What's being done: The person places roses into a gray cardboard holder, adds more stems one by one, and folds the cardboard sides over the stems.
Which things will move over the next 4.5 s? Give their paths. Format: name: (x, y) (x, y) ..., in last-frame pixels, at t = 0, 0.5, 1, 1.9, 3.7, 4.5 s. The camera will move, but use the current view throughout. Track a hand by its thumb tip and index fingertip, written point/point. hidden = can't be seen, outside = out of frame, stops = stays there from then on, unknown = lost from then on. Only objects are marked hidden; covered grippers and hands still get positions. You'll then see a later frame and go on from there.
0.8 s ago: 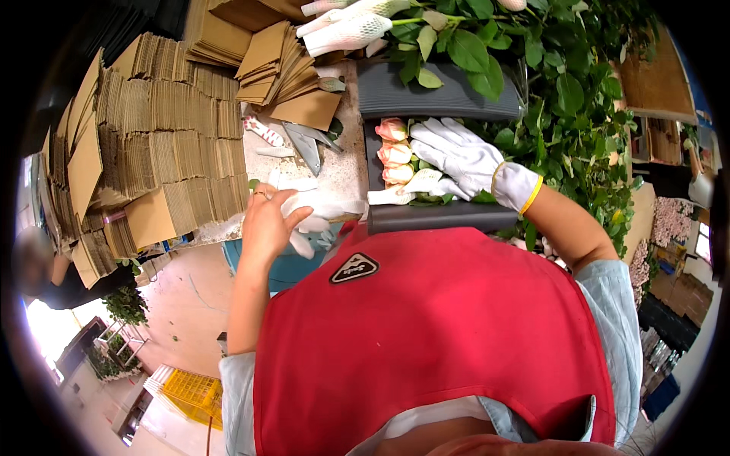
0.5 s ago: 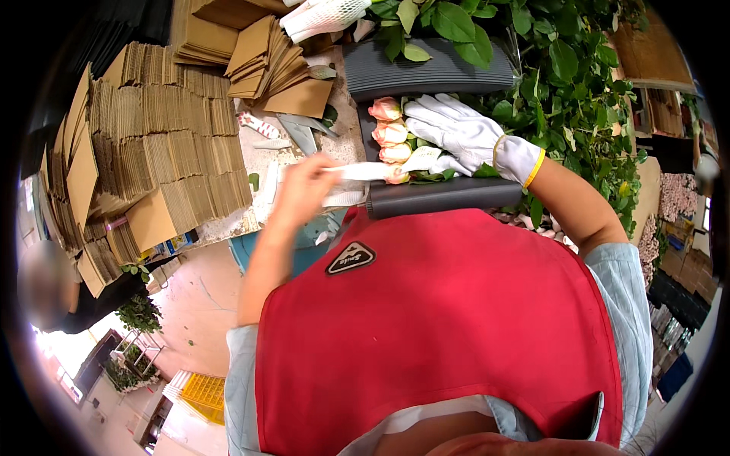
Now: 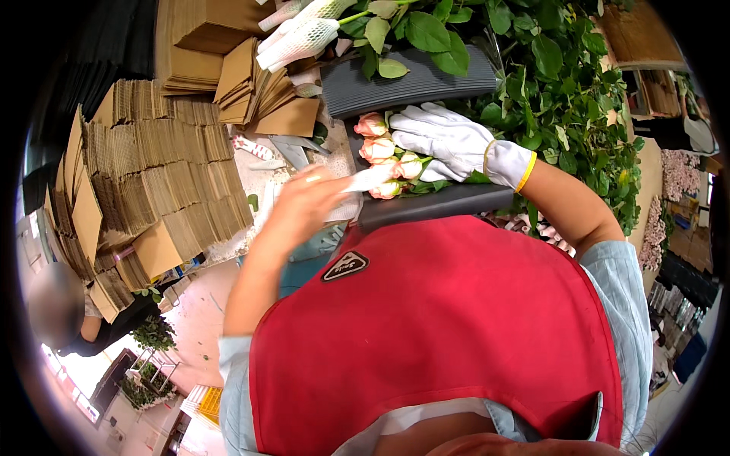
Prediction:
white foam net sleeve: (371, 177) (290, 192) stops
pink and cream rose: (409, 166) (434, 166) (435, 148) (382, 143) stops
left hand: (350, 198)/(357, 172) (392, 184)/(390, 156) (387, 167)/(388, 140) (388, 166)/(383, 132) (398, 183)/(388, 149) (396, 181)/(389, 145)
right hand: (432, 163)/(404, 136) (452, 153)/(422, 132) (457, 133)/(450, 123) (427, 141)/(414, 123) (423, 176)/(435, 172) (417, 162)/(424, 152)

